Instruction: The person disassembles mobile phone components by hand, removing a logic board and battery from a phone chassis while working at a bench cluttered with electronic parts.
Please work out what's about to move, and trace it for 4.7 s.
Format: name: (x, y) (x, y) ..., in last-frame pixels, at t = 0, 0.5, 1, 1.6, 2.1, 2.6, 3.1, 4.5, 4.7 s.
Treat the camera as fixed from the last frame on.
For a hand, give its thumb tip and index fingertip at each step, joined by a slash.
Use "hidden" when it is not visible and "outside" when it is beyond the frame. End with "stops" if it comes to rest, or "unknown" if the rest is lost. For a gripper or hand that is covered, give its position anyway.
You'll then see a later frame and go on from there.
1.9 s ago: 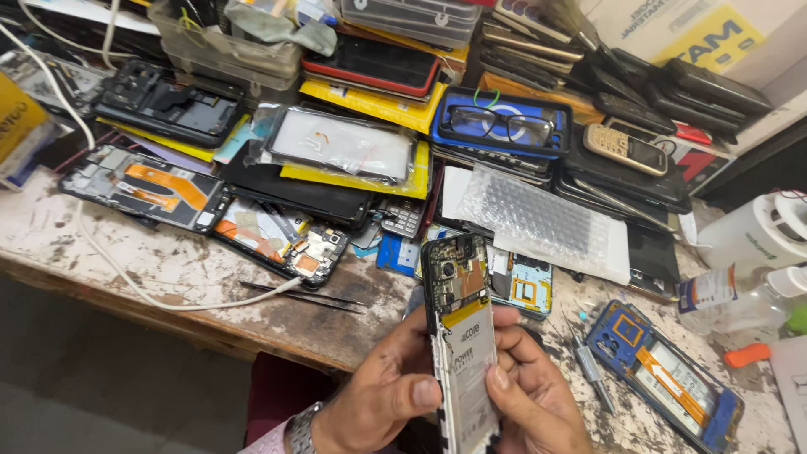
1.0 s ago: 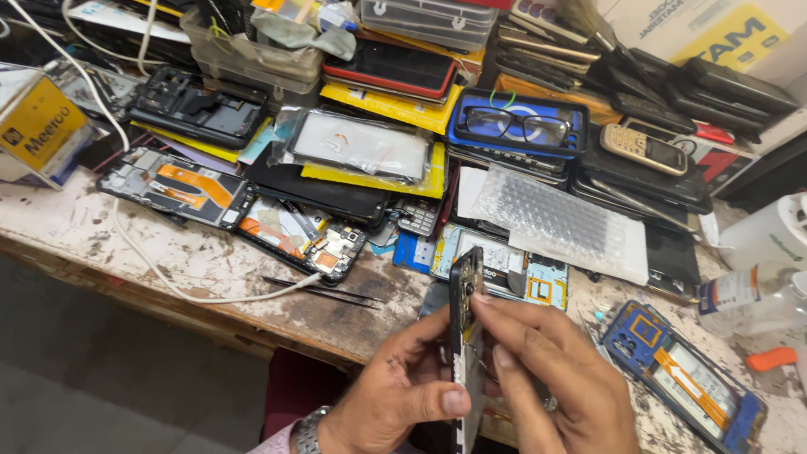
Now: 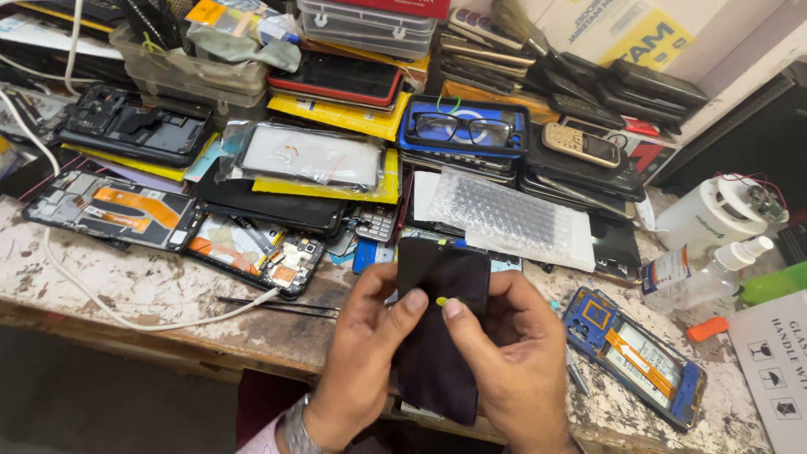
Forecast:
black smartphone with exposed battery and yellow screen sticker: (441, 328) (417, 337) (417, 349) (419, 357) (417, 358) (415, 361) (414, 366) stops
left hand: (416, 300)/(421, 274) (397, 288)/(415, 268) (392, 299)/(408, 284) (397, 303)/(411, 287) (393, 305)/(407, 292) (390, 312)/(400, 305) (388, 320)/(400, 312) (388, 329)/(401, 315) (386, 331)/(399, 324)
right hand: (452, 304)/(458, 296) (460, 320)/(459, 273) (465, 337)/(507, 318) (463, 340)/(510, 330) (464, 341)/(509, 337) (459, 352)/(514, 361) (459, 359)/(524, 376) (452, 379)/(511, 415) (449, 386)/(509, 421)

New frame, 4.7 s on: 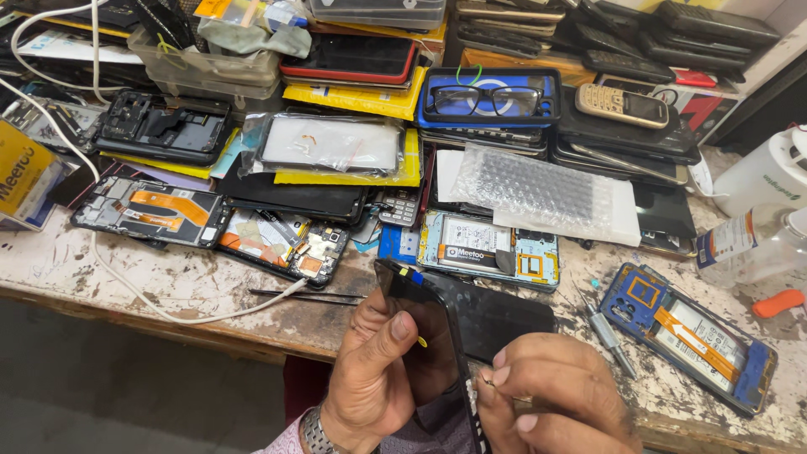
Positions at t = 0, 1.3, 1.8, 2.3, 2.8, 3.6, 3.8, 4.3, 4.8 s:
black smartphone with exposed battery and yellow screen sticker: (432, 363) (477, 333) (527, 300) stops
left hand: (404, 321)/(418, 312) (459, 273)/(476, 264) (518, 239)/(532, 242) stops
right hand: (472, 377)/(536, 417) (533, 309)/(587, 333) (577, 286)/(618, 311) stops

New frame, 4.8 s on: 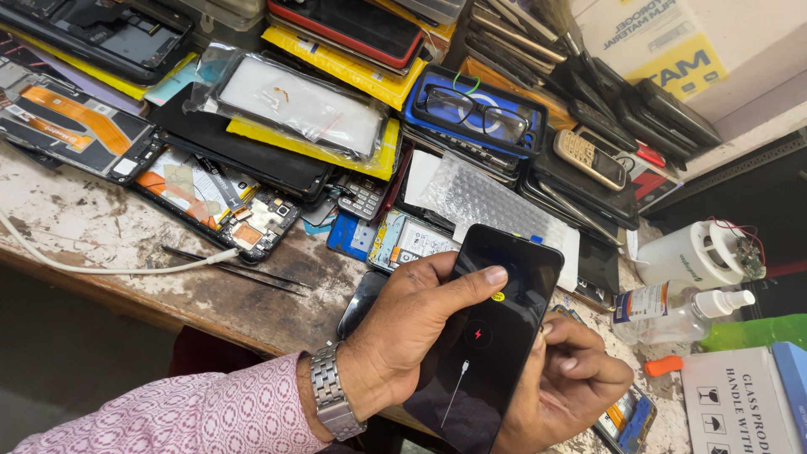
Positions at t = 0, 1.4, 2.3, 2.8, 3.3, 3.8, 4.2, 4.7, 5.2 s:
black smartphone with exposed battery and yellow screen sticker: (484, 339) (446, 271) (471, 255) (473, 223) (471, 220) (473, 222) (477, 230) (479, 255) (472, 283)
left hand: (496, 275)/(505, 284) (453, 223)/(460, 219) (474, 238)/(487, 212) (476, 200)/(488, 179) (470, 200)/(484, 174) (469, 203)/(484, 178) (477, 212)/(497, 180) (487, 243)/(510, 209) (476, 272)/(494, 237)
right hand: (531, 335)/(570, 365) (458, 334)/(477, 291) (484, 313)/(493, 279) (480, 312)/(490, 274) (479, 311)/(487, 277) (478, 310)/(481, 281) (473, 316)/(476, 288) (470, 326)/(470, 299) (464, 345)/(455, 326)

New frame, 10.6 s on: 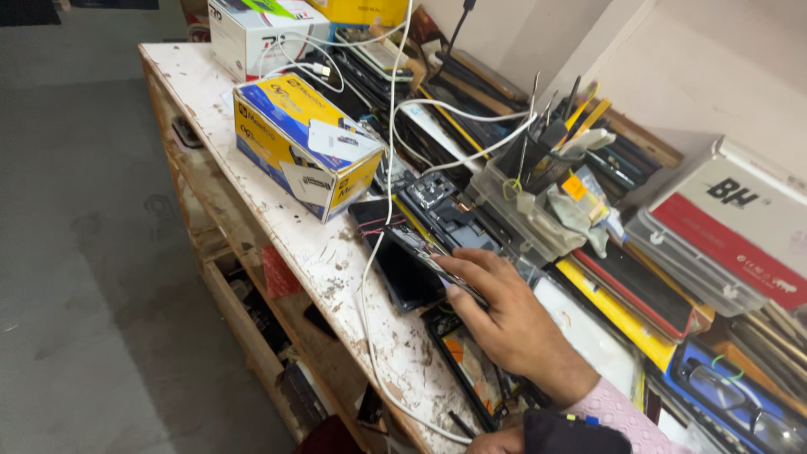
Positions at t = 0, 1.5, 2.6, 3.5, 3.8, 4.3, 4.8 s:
black smartphone with exposed battery and yellow screen sticker: (574, 436) outside outside outside outside outside outside
gray phone frame with orange ribbon cables: (435, 266) (422, 251) stops
left hand: outside/(592, 430) outside outside outside outside outside outside
right hand: (454, 294)/(443, 260) outside outside outside outside outside outside

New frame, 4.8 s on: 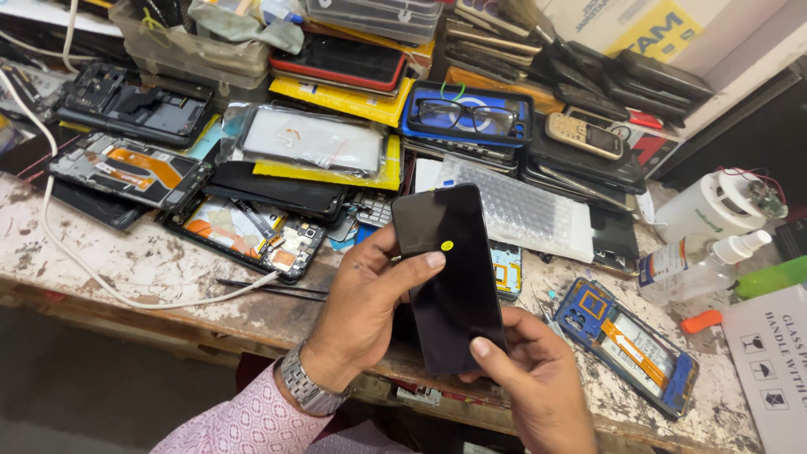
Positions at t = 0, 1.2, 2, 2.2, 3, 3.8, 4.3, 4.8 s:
black smartphone with exposed battery and yellow screen sticker: (450, 279) (440, 282) (433, 282) (427, 280) (443, 322) (442, 333) (318, 326) (212, 328)
left hand: (436, 262)/(444, 230) (407, 272)/(428, 259) (421, 317)/(431, 286) (423, 310)/(428, 284) (428, 349)/(445, 315) (430, 347)/(445, 318) (304, 340)/(313, 308) (194, 342)/(197, 298)
right hand: (481, 345)/(475, 314) (458, 351)/(465, 320) (433, 335)/(448, 302) (424, 350)/(444, 305) (501, 323)/(497, 289) (475, 287)/(471, 260) (425, 258)/(421, 243) (277, 224)/(282, 202)

